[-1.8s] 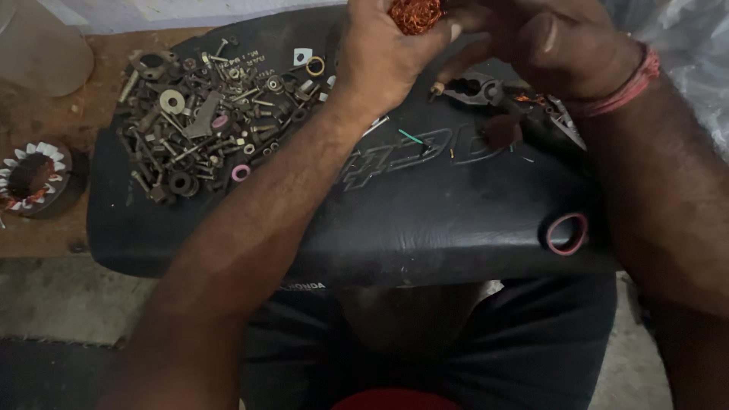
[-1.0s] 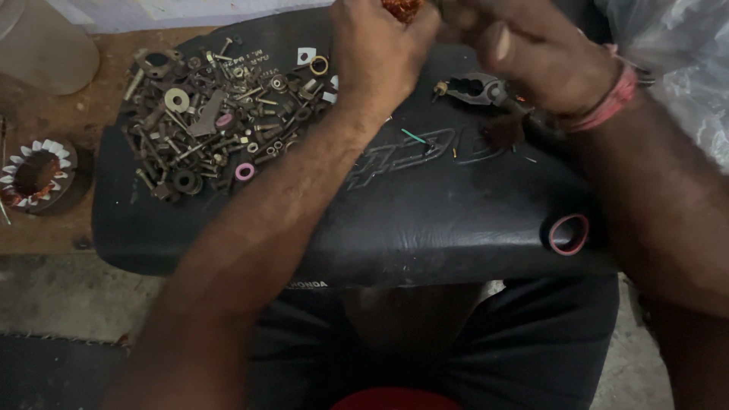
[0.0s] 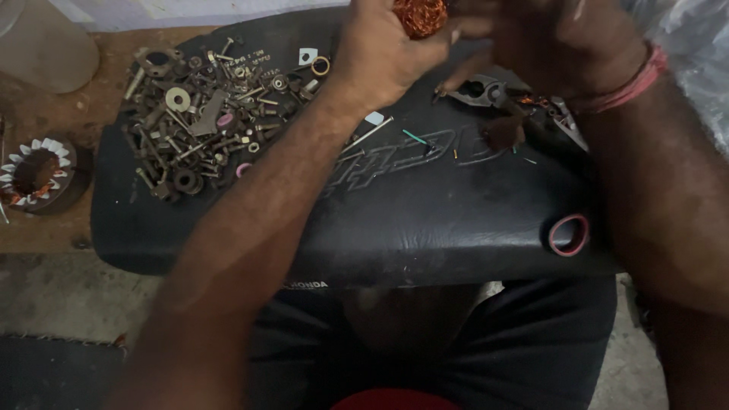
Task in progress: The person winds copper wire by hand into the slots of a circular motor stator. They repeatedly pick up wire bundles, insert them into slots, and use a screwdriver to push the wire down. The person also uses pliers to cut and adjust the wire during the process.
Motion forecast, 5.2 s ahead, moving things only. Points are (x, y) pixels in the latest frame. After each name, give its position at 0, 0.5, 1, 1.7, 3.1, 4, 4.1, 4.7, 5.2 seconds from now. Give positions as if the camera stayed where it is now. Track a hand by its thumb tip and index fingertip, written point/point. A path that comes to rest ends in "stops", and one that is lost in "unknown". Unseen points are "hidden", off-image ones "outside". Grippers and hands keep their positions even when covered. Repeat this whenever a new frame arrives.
ball of copper wire: (420, 16) (428, 25) (428, 17) (428, 18) outside outside outside outside outside
left hand: (457, 29)/(448, 5) (444, 41)/outside (444, 22)/outside (451, 28)/outside outside outside outside outside (494, 66)/outside
right hand: (561, 24)/outside (495, 60)/(446, 9) (486, 75)/outside (502, 46)/outside (503, 50)/outside outside outside (428, 63)/outside outside

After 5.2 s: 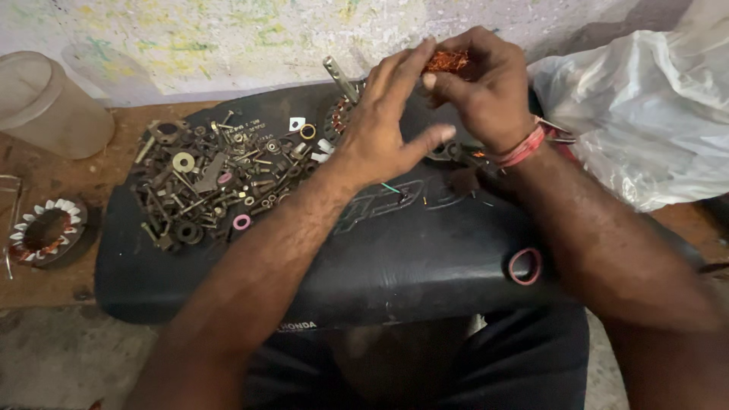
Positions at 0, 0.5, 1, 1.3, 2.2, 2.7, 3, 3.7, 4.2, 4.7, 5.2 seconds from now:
ball of copper wire: (449, 63) (404, 82) (406, 76) (427, 87) (436, 82) hidden hidden hidden hidden hidden hidden
circular motor stator with shaft: (352, 114) (352, 114) (352, 114) (352, 114) (352, 114) (374, 111) stops
left hand: (450, 134)/(425, 46) (416, 91)/(409, 58) (410, 86)/(400, 63) (419, 92)/(413, 84) (384, 76)/(391, 68) (359, 75)/(347, 39) (359, 76)/(351, 41) (358, 76)/(351, 41) (358, 78)/(351, 41) (352, 77)/(351, 42) (350, 77)/(349, 44)
right hand: (430, 75)/(436, 55) (453, 64)/(440, 59) (390, 138)/(408, 40) (401, 129)/(420, 49) (428, 87)/(428, 70) (423, 79)/(444, 106) (432, 78)/(424, 75) (442, 84)/(433, 84) (438, 70)/(441, 92) (438, 113)/(431, 95) (416, 121)/(414, 114)

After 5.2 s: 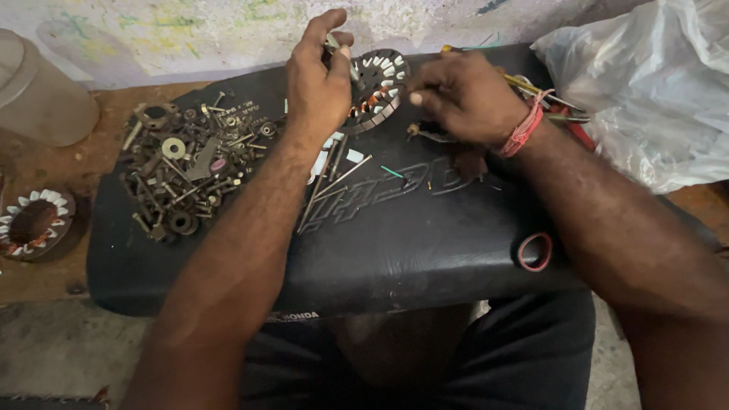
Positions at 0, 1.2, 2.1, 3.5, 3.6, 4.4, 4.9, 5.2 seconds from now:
right hand: (415, 100)/(412, 92) (437, 103)/(445, 71) (430, 114)/(431, 83) (431, 122)/(441, 132) (427, 92)/(450, 105) (427, 80)/(416, 92) (429, 126)/(430, 105) (402, 130)/(412, 108)

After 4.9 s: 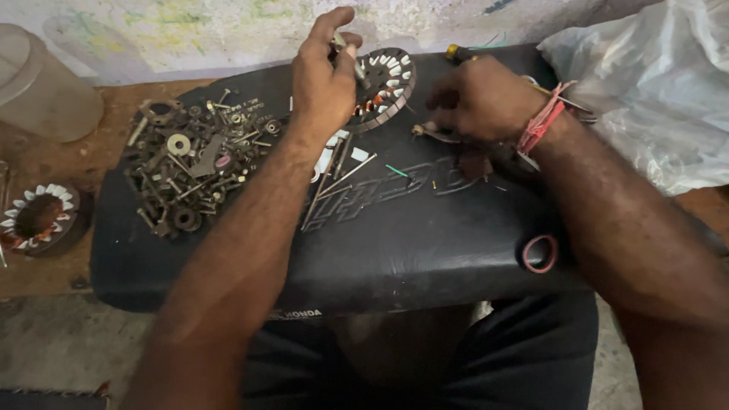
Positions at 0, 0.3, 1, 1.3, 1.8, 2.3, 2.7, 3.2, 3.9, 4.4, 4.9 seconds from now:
right hand: (433, 125)/(434, 104) (407, 129)/(417, 106) (424, 96)/(431, 106) (422, 120)/(420, 98) (412, 147)/(421, 146) (446, 71)/(442, 94) (433, 103)/(442, 63) (423, 99)/(413, 109) (441, 82)/(445, 94) (426, 90)/(442, 73) (422, 91)/(416, 98)

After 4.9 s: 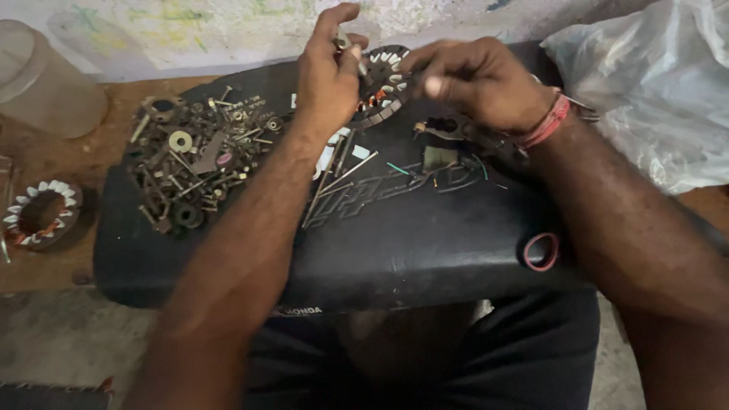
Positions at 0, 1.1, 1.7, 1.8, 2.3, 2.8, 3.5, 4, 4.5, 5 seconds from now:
right hand: (425, 88)/(419, 95) (433, 129)/(443, 131) (435, 117)/(440, 109) (435, 117)/(436, 107) (451, 105)/(452, 96) (447, 61)/(438, 65) (425, 128)/(434, 112) (438, 38)/(440, 41) (442, 120)/(445, 116) (431, 98)/(424, 108)

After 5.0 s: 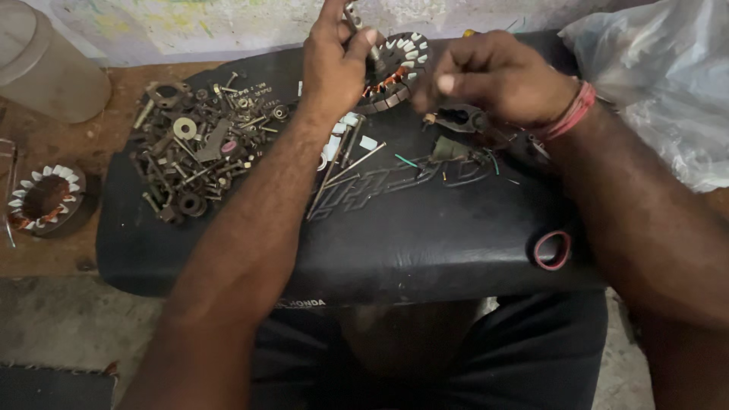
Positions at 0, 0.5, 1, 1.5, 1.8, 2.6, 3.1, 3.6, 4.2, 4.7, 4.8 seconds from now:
left hand: (369, 34)/outside (376, 35)/outside (370, 32)/outside (377, 32)/outside (374, 33)/outside (374, 35)/outside (372, 34)/(363, 6) (375, 33)/(360, 4) (376, 32)/(362, 2) (375, 35)/(362, 3) (377, 34)/(362, 12)
right hand: (446, 86)/(438, 97) (430, 99)/(432, 99) (444, 125)/(459, 104) (437, 73)/(426, 70) (483, 6)/(466, 17) (442, 70)/(449, 74) (448, 56)/(454, 50) (449, 36)/(447, 44) (425, 127)/(426, 118) (463, 41)/(463, 42) (456, 56)/(453, 62)

